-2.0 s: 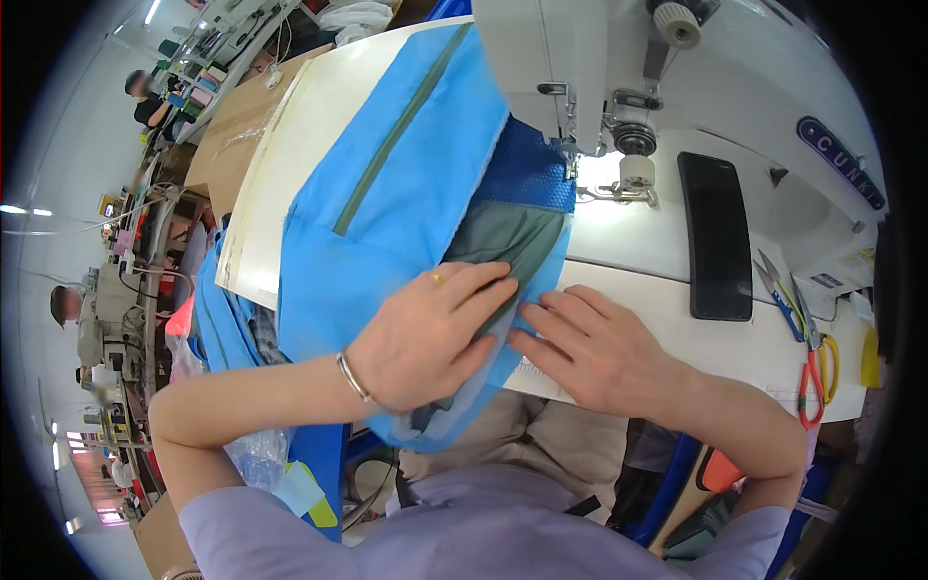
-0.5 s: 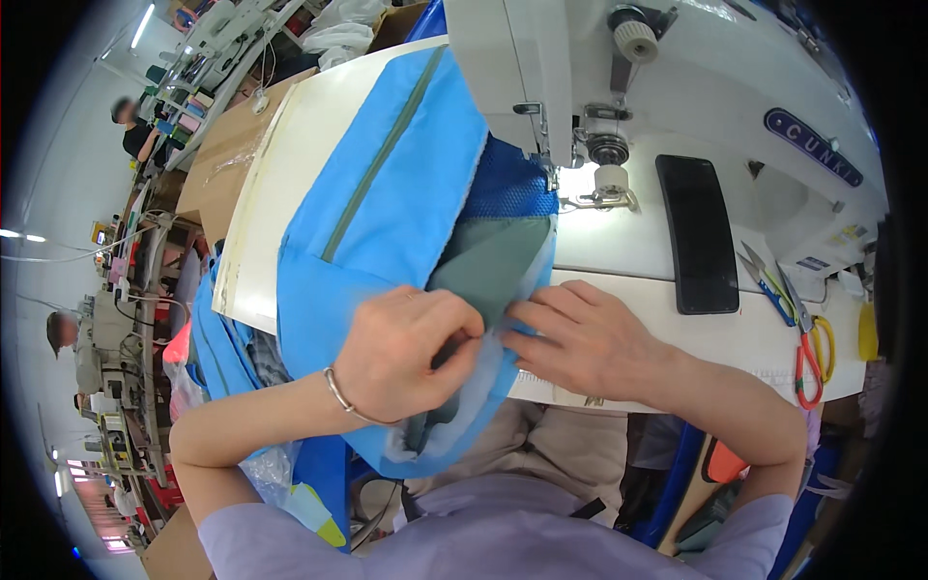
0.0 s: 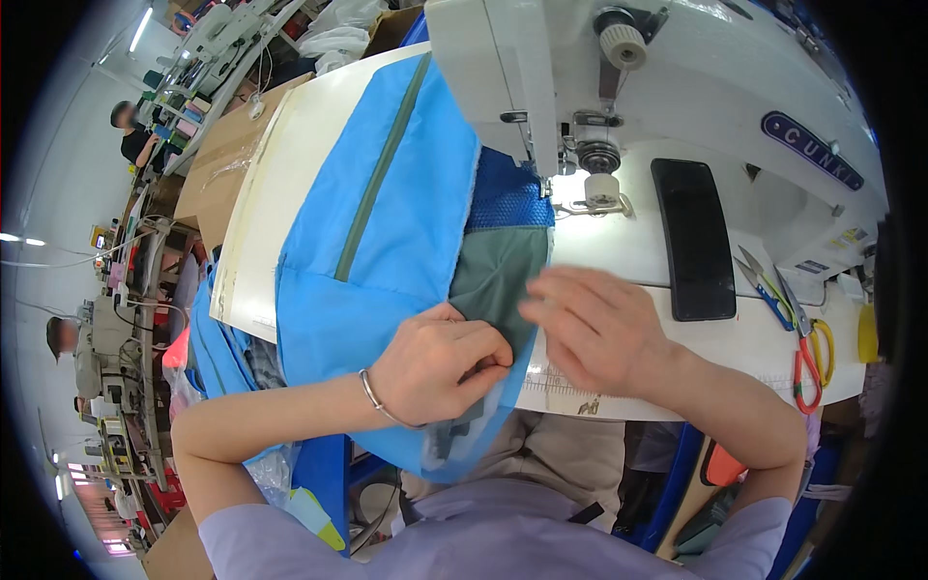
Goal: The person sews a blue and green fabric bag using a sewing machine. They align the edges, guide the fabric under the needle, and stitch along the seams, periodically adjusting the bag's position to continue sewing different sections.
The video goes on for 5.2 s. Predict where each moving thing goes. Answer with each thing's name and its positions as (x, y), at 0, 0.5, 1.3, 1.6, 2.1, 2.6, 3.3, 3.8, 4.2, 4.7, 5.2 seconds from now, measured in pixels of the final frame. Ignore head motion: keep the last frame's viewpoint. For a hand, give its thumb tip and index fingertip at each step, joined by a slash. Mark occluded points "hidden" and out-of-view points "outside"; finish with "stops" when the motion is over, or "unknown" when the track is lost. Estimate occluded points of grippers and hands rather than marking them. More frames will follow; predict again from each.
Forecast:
blue zippered bag with green lining: (413, 264) (413, 256) (408, 243) (408, 242) (408, 242) (410, 232) (409, 244) (412, 244) (260, 286) (383, 318) (417, 350)
left hand: (498, 372)/(499, 367) (504, 263)/(537, 235) (517, 237)/(543, 213) (514, 232)/(540, 209) (517, 226)/(539, 205) (515, 230)/(538, 208) (507, 232)/(546, 209) (320, 216)/(315, 220) (81, 292)/(104, 247) (256, 370)/(281, 364) (381, 325)/(414, 331)
right hand: (549, 330)/(534, 303) (552, 319)/(537, 285) (556, 305)/(540, 257) (554, 304)/(540, 254) (552, 301)/(543, 244) (549, 307)/(542, 244) (553, 296)/(548, 236) (556, 298)/(541, 259) (435, 440)/(448, 377) (443, 504)/(438, 500) (469, 542)/(466, 538)

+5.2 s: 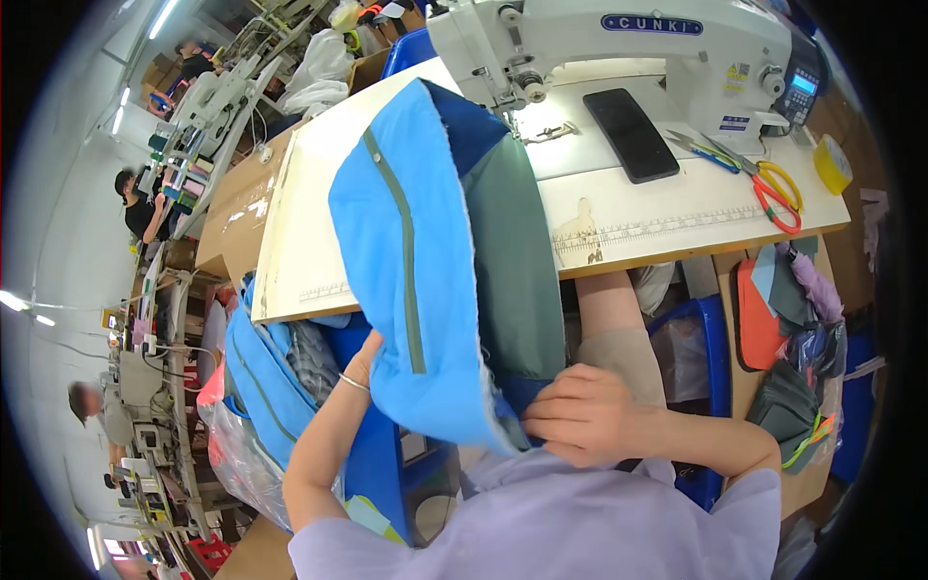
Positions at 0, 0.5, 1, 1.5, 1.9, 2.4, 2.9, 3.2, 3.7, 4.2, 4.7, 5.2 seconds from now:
blue zippered bag with green lining: (450, 273) (440, 250) (436, 239) (432, 233) (430, 235) (431, 235) (432, 238) (434, 237) (439, 235) (440, 221) (451, 220) (452, 241)
left hand: (413, 283)/(442, 285) (363, 187)/(385, 187) (471, 170)/(479, 138) (486, 228)/(518, 208) (484, 226)/(497, 218) (493, 232)/(514, 208) (500, 219)/(510, 217) (498, 218)/(516, 192) (510, 234)/(527, 205) (516, 207)/(532, 183) (414, 207)/(426, 185) (368, 347)/(376, 355)
right hand: (539, 435)/(535, 424) (531, 436)/(550, 434) (494, 434)/(497, 428) (511, 341)/(508, 341) (498, 368)/(499, 378) (487, 366)/(490, 373) (493, 372)/(501, 378) (499, 371)/(503, 369) (515, 383)/(516, 376) (529, 355)/(520, 350) (590, 334)/(587, 330) (533, 373)/(544, 346)

